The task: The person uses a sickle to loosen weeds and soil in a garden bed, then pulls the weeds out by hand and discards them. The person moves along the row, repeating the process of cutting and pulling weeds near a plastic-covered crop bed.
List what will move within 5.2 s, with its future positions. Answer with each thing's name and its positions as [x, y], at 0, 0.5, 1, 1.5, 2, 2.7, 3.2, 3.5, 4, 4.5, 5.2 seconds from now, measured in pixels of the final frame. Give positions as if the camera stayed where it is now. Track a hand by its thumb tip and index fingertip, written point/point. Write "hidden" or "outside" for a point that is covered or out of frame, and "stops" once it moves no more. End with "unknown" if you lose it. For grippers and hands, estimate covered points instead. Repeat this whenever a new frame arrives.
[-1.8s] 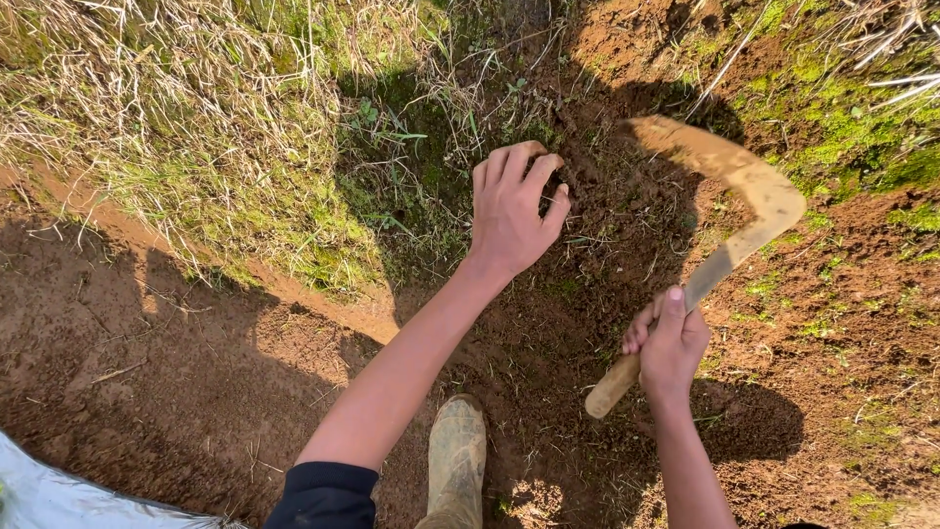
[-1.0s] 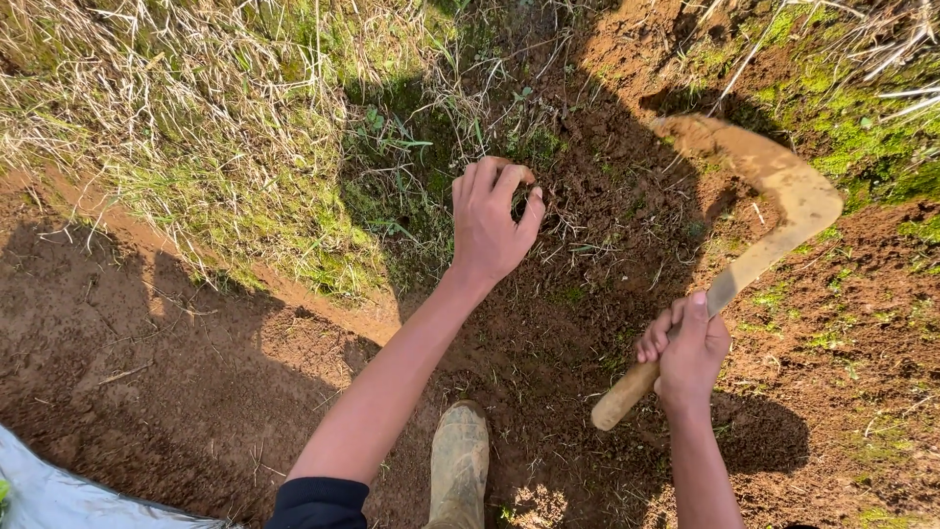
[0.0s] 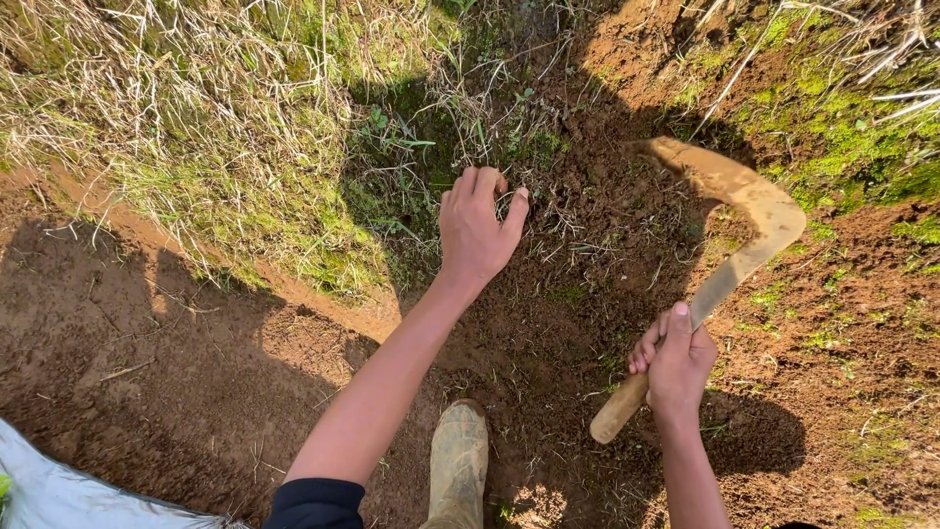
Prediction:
sickle with wooden handle: [745, 262] [719, 268] [680, 260] [713, 262] [711, 258] [630, 277] [625, 296] [687, 274] [677, 294] [686, 307] [657, 312]
left hand: [524, 193]/[507, 196] [516, 200]/[512, 212] [519, 215]/[517, 235] [518, 213]/[521, 235] [517, 213]/[517, 235] [512, 223]/[514, 242] [508, 230]/[507, 241] [504, 240]/[499, 263] [509, 231]/[498, 222] [519, 229]/[505, 238] [544, 259]/[517, 267]
right hand: [683, 306]/[655, 329] [667, 321]/[639, 344] [634, 312]/[608, 332] [653, 305]/[626, 326] [653, 302]/[626, 320] [592, 328]/[577, 356] [588, 352]/[577, 378] [625, 314]/[601, 335] [627, 336]/[604, 361] [634, 347]/[611, 372] [620, 350]/[599, 374]

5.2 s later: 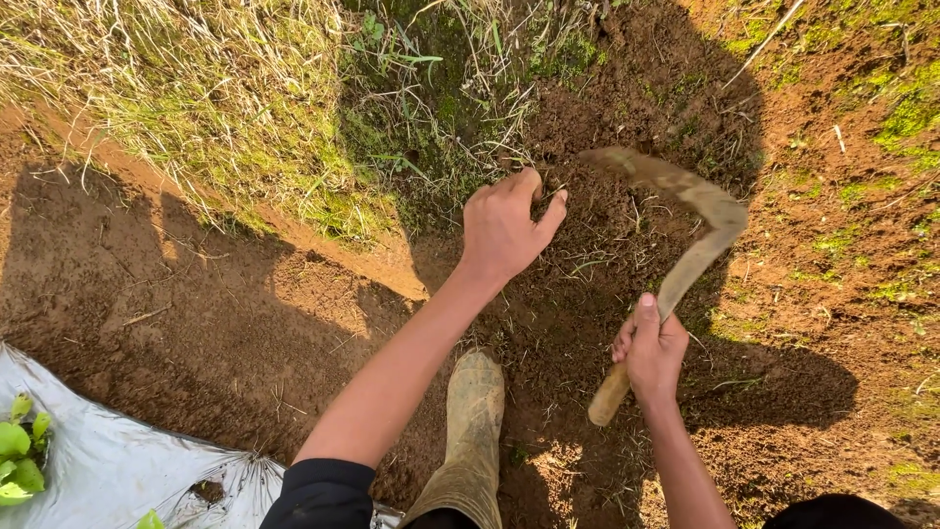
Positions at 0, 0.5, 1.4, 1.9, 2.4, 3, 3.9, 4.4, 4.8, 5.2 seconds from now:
sickle with wooden handle: [696, 257] [697, 268] [763, 293] [651, 250] [634, 231] [638, 235] [680, 232] [685, 226] [665, 238] [629, 271]
left hand: [570, 198]/[539, 207] [531, 192]/[526, 211] [573, 309]/[556, 309] [508, 188]/[489, 191] [509, 192]/[501, 194] [532, 198]/[506, 196] [503, 184]/[506, 208] [501, 187]/[505, 212] [490, 198]/[496, 222] [486, 201]/[491, 228]
right hand: [650, 299]/[625, 324] [652, 312]/[628, 333] [695, 325]/[671, 346] [616, 296]/[596, 318] [602, 281]/[585, 312] [608, 282]/[596, 313] [626, 277]/[604, 306] [626, 270]/[602, 298] [618, 283]/[597, 314] [610, 321]/[599, 350]

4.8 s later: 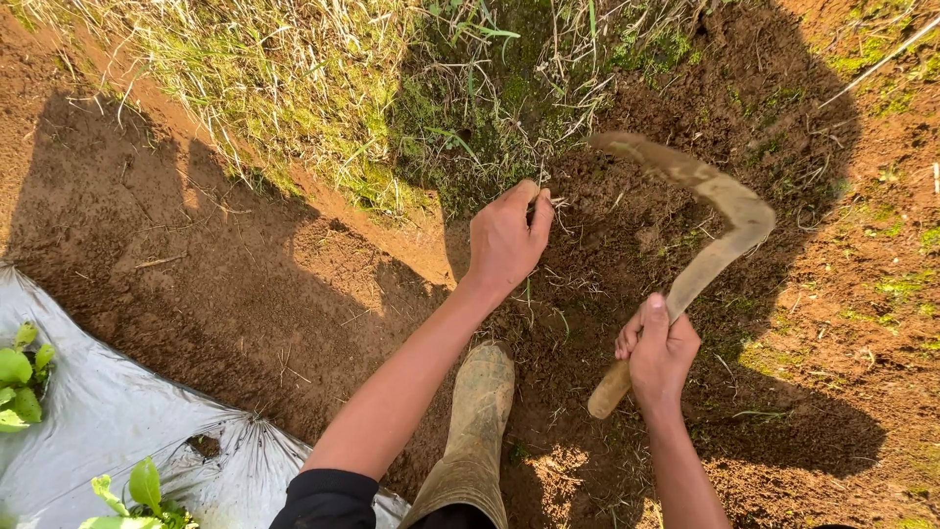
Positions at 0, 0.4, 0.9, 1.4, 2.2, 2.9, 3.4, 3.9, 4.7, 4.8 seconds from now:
sickle with wooden handle: [714, 259] [665, 287] [715, 301] [705, 313] [683, 267] [714, 235] [704, 224] [682, 194] [679, 196] [721, 192]
left hand: [542, 192]/[542, 217] [537, 194]/[537, 224] [549, 195]/[535, 205] [539, 194]/[539, 214] [522, 216]/[521, 230] [556, 229]/[540, 213] [590, 290]/[550, 225] [581, 279]/[543, 220] [571, 278]/[545, 228] [572, 278]/[543, 225]
right hand: [656, 298]/[630, 327] [637, 336]/[621, 363] [661, 336]/[636, 362] [653, 346]/[630, 370] [644, 317]/[619, 336] [680, 293]/[657, 310] [675, 297]/[653, 310] [680, 267]/[670, 277] [680, 267]/[665, 292] [699, 268]/[676, 292]

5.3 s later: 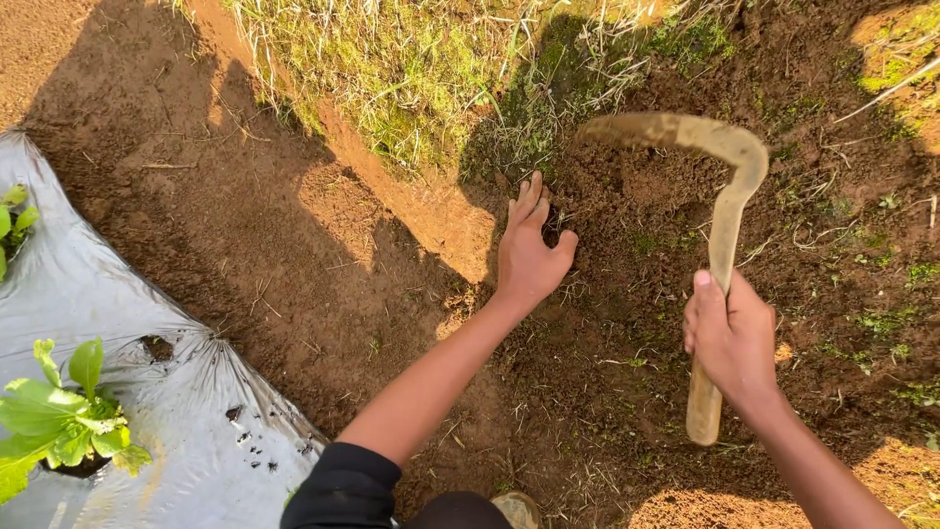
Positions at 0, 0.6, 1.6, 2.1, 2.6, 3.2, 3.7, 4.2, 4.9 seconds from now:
sickle with wooden handle: [730, 207] [677, 229] [634, 298] [608, 289] [665, 301] [687, 318] [675, 315] [671, 327] [626, 301]
left hand: [570, 231]/[544, 186] [553, 224]/[529, 178] [534, 261]/[518, 226] [527, 265]/[507, 231] [577, 234]/[565, 245] [590, 236]/[562, 226] [570, 225]/[572, 230] [560, 234]/[562, 241] [496, 261]/[499, 264]
right hand: [702, 280]/[690, 306] [628, 285]/[605, 304] [595, 344]/[575, 358] [578, 337]/[562, 357] [616, 341]/[593, 355] [635, 352]/[611, 368] [632, 351]/[610, 362] [622, 360]/[600, 373] [587, 339]/[567, 355]

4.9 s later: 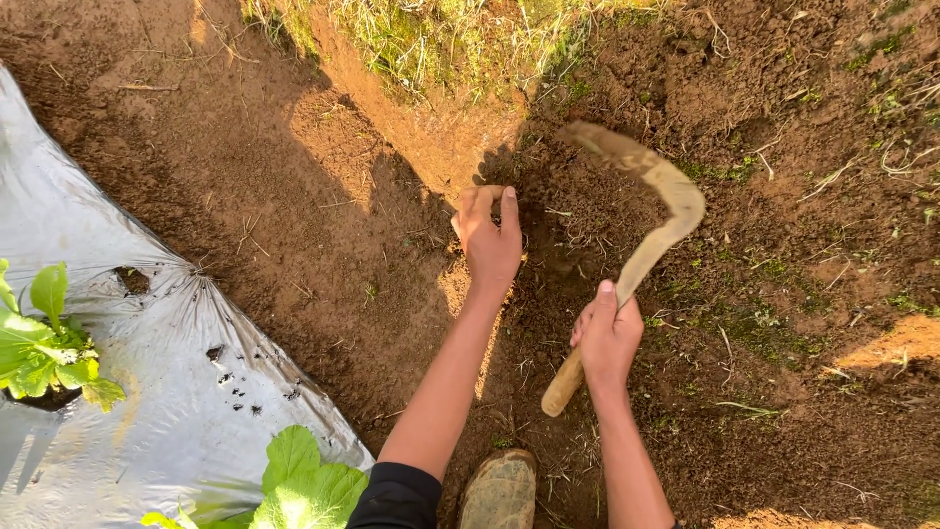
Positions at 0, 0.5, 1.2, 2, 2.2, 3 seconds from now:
sickle with wooden handle: [656, 242] [691, 282] [590, 267] [639, 207] [562, 243] [910, 114]
left hand: [509, 194]/[513, 198] [525, 192]/[521, 181] [491, 188]/[484, 167] [499, 194]/[492, 172] [496, 194]/[489, 170] [584, 117]/[580, 83]
right hand: [607, 286]/[584, 303] [622, 311]/[598, 326] [574, 319]/[562, 338] [590, 257]/[569, 272] [552, 297]/[541, 317] [789, 186]/[751, 188]

